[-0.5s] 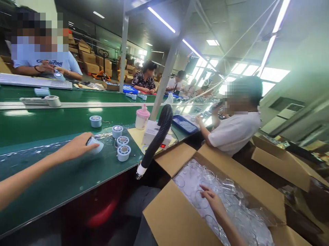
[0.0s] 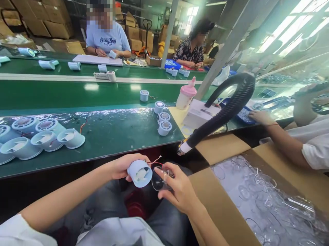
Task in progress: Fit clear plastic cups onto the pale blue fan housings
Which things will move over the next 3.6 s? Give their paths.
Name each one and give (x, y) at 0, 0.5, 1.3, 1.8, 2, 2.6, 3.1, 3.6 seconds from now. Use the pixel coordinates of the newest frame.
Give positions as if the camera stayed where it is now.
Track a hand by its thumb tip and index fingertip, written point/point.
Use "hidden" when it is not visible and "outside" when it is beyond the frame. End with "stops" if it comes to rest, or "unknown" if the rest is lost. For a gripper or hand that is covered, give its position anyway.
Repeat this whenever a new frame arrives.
pale blue fan housing: (140, 173) (149, 171) (153, 179) (171, 161) (177, 158) (165, 181) (163, 188) (162, 189)
clear plastic cup: (161, 178) (159, 177) (160, 181) (175, 165) (180, 163) (170, 184) (169, 191) (167, 191)
left hand: (149, 157)/(150, 167) (155, 179)/(155, 162) (149, 194)/(158, 164) (171, 165)/(172, 149) (177, 159)/(178, 146) (159, 195)/(169, 168) (154, 205)/(167, 173) (153, 204)/(166, 174)
right hand: (157, 190)/(154, 168) (157, 176)/(156, 182) (160, 196)/(160, 176) (171, 175)/(181, 166) (175, 169)/(184, 162) (170, 198)/(174, 179) (173, 202)/(173, 181) (174, 185)/(170, 183)

